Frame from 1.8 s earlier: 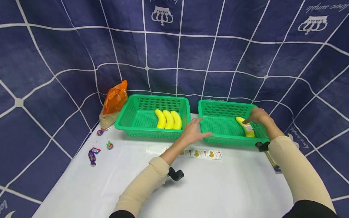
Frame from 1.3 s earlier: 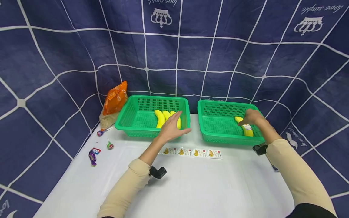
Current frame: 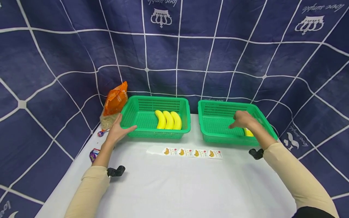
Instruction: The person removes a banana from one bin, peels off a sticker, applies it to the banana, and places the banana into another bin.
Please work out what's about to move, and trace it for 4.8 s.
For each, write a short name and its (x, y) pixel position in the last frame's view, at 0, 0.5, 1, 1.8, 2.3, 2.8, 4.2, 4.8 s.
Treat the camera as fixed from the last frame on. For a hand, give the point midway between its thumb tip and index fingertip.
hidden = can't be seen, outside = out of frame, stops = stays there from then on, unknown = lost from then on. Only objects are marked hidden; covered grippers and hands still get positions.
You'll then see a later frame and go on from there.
right hand: (231, 125) (217, 123) (191, 117) (165, 109) (162, 110) (162, 111) (156, 118) (160, 111)

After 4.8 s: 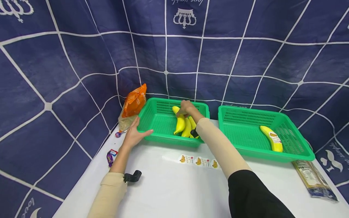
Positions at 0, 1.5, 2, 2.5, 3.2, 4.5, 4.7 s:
yellow banana: (181, 121) (219, 136) (220, 163) (222, 181) (224, 188) stops
right hand: (177, 115) (212, 131) (212, 157) (216, 175) (216, 182) stops

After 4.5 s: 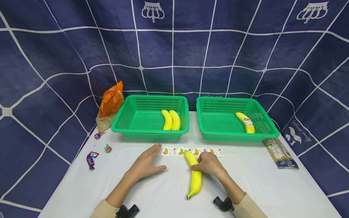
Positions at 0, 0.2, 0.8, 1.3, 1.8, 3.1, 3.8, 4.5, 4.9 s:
right hand: (195, 171) (195, 171) (195, 170) (188, 162) (164, 153) (163, 152) (160, 153) (162, 151) (162, 150)

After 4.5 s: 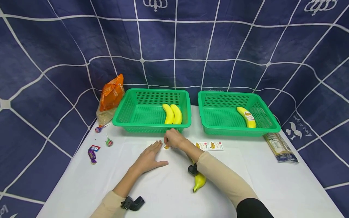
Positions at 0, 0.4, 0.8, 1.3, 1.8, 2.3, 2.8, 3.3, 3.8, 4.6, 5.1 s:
yellow banana: (200, 176) (200, 176) (200, 176) (200, 176) (200, 176) (200, 176) (200, 176) (207, 172) (207, 171) hidden hidden
white sticker with banana picture: (167, 146) (168, 146) (169, 147) (176, 148) (186, 148) (194, 150) (200, 157) (201, 161) stops
right hand: (164, 146) (164, 145) (165, 145) (170, 144) (181, 145) (191, 146) (199, 154) stops

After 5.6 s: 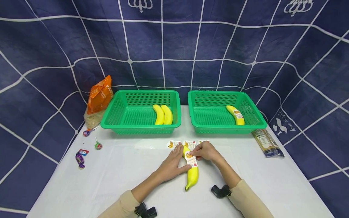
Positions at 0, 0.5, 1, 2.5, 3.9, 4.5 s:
right hand: (190, 156) (194, 164) (193, 164) (190, 158) (187, 160) (187, 164)

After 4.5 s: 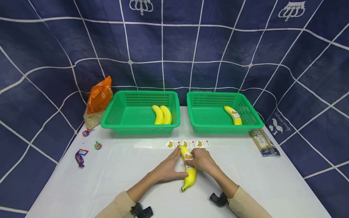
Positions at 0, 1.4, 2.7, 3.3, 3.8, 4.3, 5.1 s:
yellow banana: (191, 168) (190, 167) (197, 167) (218, 154) (233, 122) (231, 112) (230, 108)
white sticker with banana picture: (189, 161) (189, 159) (194, 160) (215, 146) (230, 117) (229, 108) (229, 105)
left hand: (183, 163) (197, 118) stops
right hand: (186, 162) (187, 166) (193, 166) (213, 148) (227, 119) (226, 109) (228, 106)

